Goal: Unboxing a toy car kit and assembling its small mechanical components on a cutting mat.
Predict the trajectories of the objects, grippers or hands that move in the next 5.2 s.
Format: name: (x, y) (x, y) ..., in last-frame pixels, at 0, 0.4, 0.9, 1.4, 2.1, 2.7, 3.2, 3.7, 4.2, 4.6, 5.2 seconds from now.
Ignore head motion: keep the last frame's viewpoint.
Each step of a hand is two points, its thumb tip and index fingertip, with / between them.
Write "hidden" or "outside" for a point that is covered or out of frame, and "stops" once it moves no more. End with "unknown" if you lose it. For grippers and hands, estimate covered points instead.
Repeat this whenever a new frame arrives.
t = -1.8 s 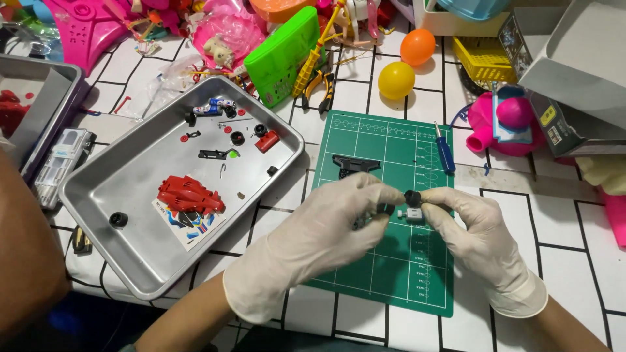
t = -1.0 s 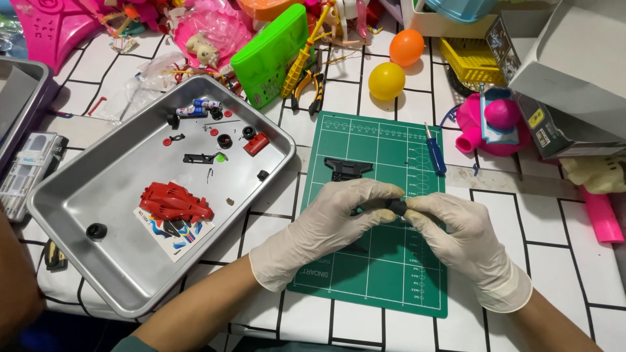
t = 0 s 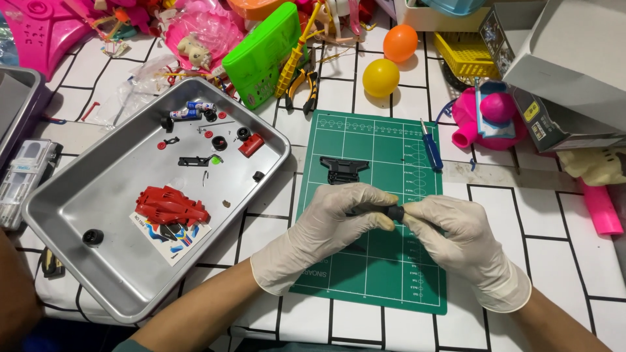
black toy wheel with metal axle: (395, 212) (395, 215) (396, 216) (397, 217) (402, 221) (401, 225) (400, 218) (398, 220) stops
left hand: (395, 222)/(395, 196) (394, 224)/(396, 204) (395, 224)/(398, 204) (398, 222)/(399, 200) (396, 231)/(405, 212) (390, 241)/(397, 217) (396, 224)/(403, 207) (396, 239)/(394, 208) (383, 237)/(390, 213) stops
right hand: (405, 214)/(397, 219) (405, 216)/(393, 222) (407, 217)/(395, 220) (404, 218)/(394, 225) (409, 226)/(391, 223) (406, 230)/(393, 226) (405, 227)/(404, 232) (409, 229)/(398, 222) (406, 228)/(398, 221) (407, 228)/(398, 219) (406, 230)/(399, 224)

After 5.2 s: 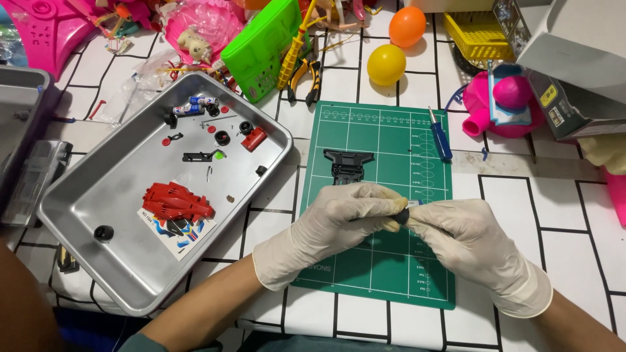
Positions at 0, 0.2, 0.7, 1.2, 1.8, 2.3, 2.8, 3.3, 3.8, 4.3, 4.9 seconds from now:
left hand: (388, 228)/(397, 205) (389, 208)/(395, 208) (386, 238)/(392, 213) (395, 233)/(398, 210) (393, 229)/(402, 207) (393, 235)/(404, 209) (399, 223)/(401, 194) (395, 231)/(399, 202) (380, 218)/(380, 214) (386, 237)/(389, 216) (396, 232)/(402, 215)
right hand: (411, 225)/(405, 219) (409, 227)/(406, 221) (408, 230)/(403, 223) (410, 231)/(402, 221) (410, 229)/(404, 226) (416, 228)/(410, 232) (414, 219)/(406, 208) (412, 220)/(406, 211) (412, 225)/(410, 224) stops

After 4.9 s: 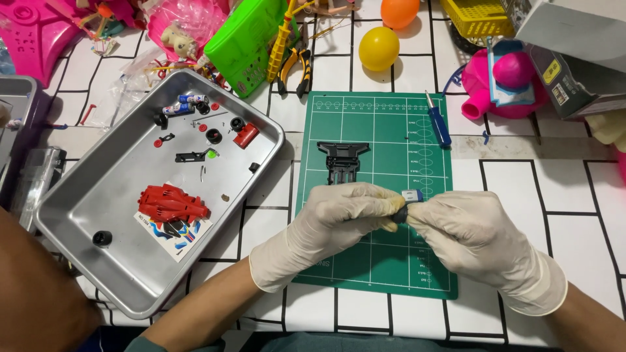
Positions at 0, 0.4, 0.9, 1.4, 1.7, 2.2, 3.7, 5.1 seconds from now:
left hand: (392, 225)/(397, 208) (391, 228)/(394, 203) (395, 215)/(396, 204) (383, 209)/(388, 206) (391, 221)/(396, 204) (396, 222)/(401, 189) (384, 223)/(391, 193) (387, 232)/(389, 201)
right hand: (411, 222)/(405, 215) (407, 227)/(398, 223) (410, 222)/(401, 216) (407, 220)/(399, 215) (406, 221)/(397, 213) (410, 212)/(407, 202) (414, 209)/(408, 197) (411, 214)/(407, 207)

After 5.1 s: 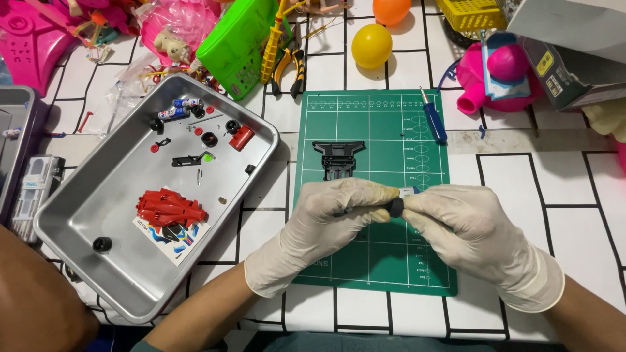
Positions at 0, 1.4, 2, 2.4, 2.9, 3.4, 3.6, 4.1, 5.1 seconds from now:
black toy wheel with metal axle: (395, 207) (400, 199) (399, 210) (399, 203) (388, 191) (388, 194) (388, 194) (385, 196) (390, 205)
left hand: (381, 230)/(383, 200) (396, 214)/(391, 189) (382, 214)/(384, 203) (394, 217)/(394, 191) (386, 207)/(387, 172) (385, 211)/(385, 183) (393, 221)/(390, 179) (390, 214)/(384, 185) (378, 229)/(383, 195)
right hand: (404, 212)/(401, 205) (412, 205)/(404, 198) (407, 219)/(402, 211) (409, 209)/(403, 204) (418, 202)/(409, 191) (414, 208)/(406, 193) (416, 204)/(411, 192) (410, 205)/(402, 193) (408, 211)/(401, 198)

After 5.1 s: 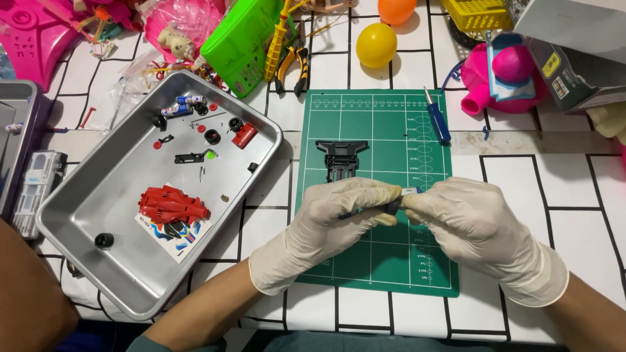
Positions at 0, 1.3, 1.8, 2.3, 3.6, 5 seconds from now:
black toy wheel with metal axle: (393, 205) (399, 175) (413, 161) (410, 156) stops
left hand: (381, 229)/(387, 195) (385, 199)/(371, 170) (318, 151)/(315, 156) (241, 145)/(228, 137) (203, 162)/(214, 155) (371, 198)/(378, 192)
right hand: (411, 211)/(404, 198) (431, 177)/(434, 164) (420, 150)/(422, 141) (424, 147)/(428, 134) (435, 154)/(438, 142) (376, 210)/(378, 201)

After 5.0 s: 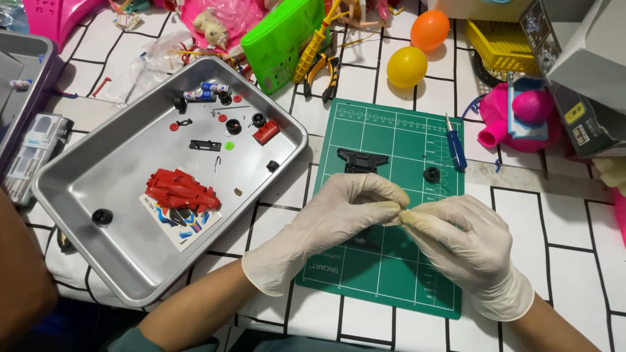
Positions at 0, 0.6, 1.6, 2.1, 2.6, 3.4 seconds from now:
black toy car chassis: (360, 196) (360, 196) (385, 194) (387, 178) (377, 169) (375, 165)
thin metal shaft with small gear: (404, 209) (405, 218) (392, 194) (393, 178) (383, 164) (384, 164)
left hand: (399, 210)/(406, 205) (401, 217)/(406, 218) (389, 234)/(380, 162) (391, 215)/(388, 151) (385, 205)/(378, 162) (384, 203)/(380, 162)
right hand: (402, 222)/(409, 214) (414, 240)/(395, 232) (402, 210)/(398, 204) (407, 191)/(399, 188) (395, 179)/(384, 175) (389, 178)/(381, 173)

